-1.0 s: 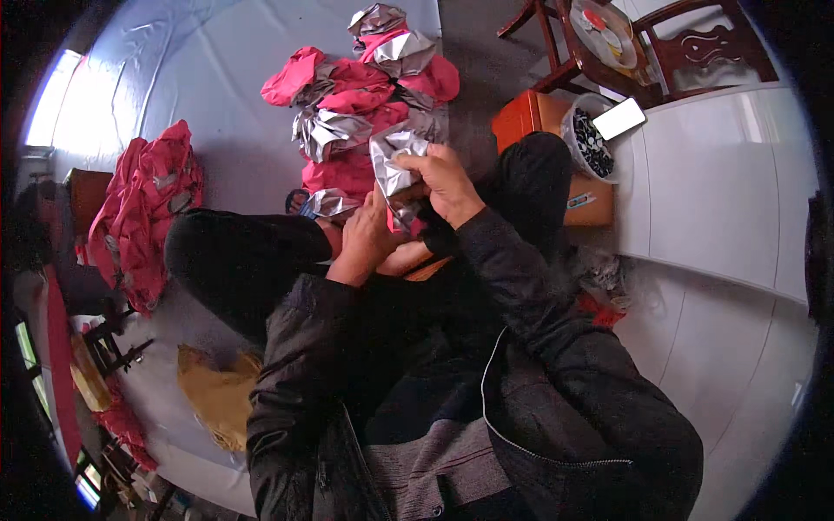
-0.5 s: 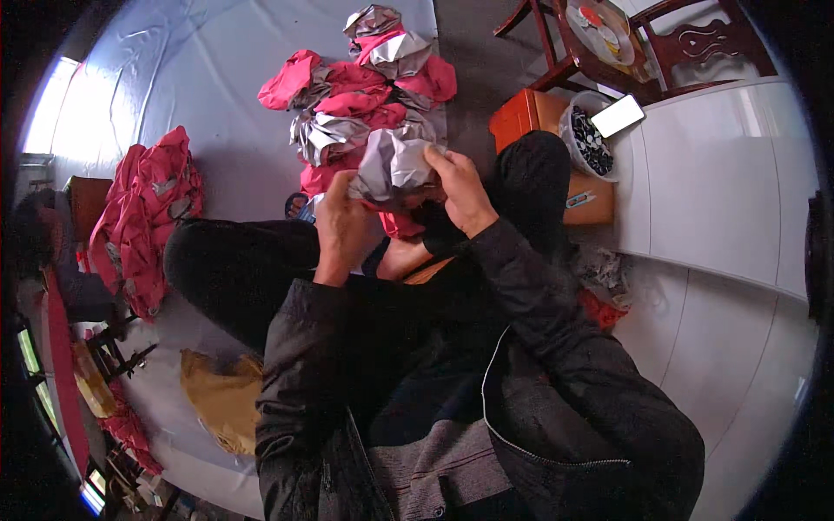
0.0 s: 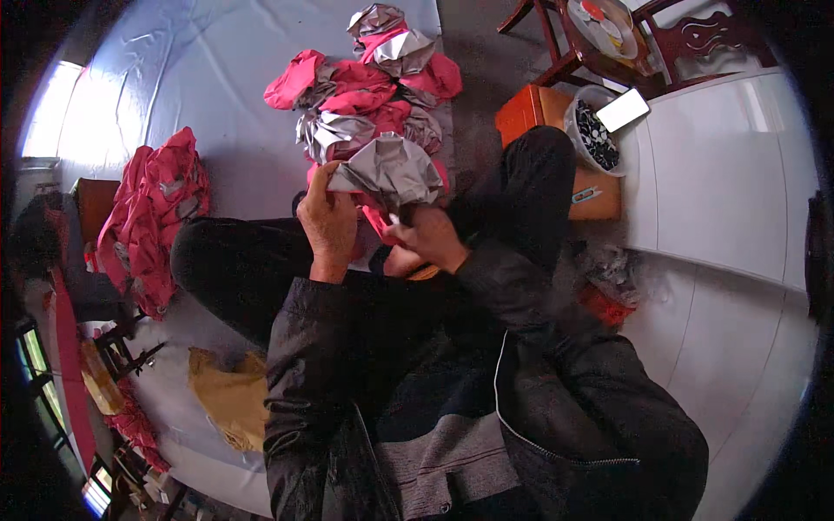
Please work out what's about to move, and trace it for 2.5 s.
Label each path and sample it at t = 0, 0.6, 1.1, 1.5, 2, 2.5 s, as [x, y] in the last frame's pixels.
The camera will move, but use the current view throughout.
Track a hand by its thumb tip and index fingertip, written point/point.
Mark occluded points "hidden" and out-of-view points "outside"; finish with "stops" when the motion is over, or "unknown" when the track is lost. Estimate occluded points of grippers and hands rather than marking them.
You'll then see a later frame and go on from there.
pink and silver fabric cover: [388, 180] [379, 146] [369, 168] [370, 189] [342, 199] [360, 192]
left hand: [336, 189]/[341, 163] [316, 190]/[312, 164] [335, 204]/[319, 179] [319, 191]/[314, 176] [288, 197]/[280, 183] [302, 187]/[314, 175]
right hand: [394, 220]/[399, 202] [424, 118]/[417, 96] [391, 125]/[376, 107] [430, 225]/[407, 191] [385, 191]/[380, 178] [436, 137]/[437, 131]

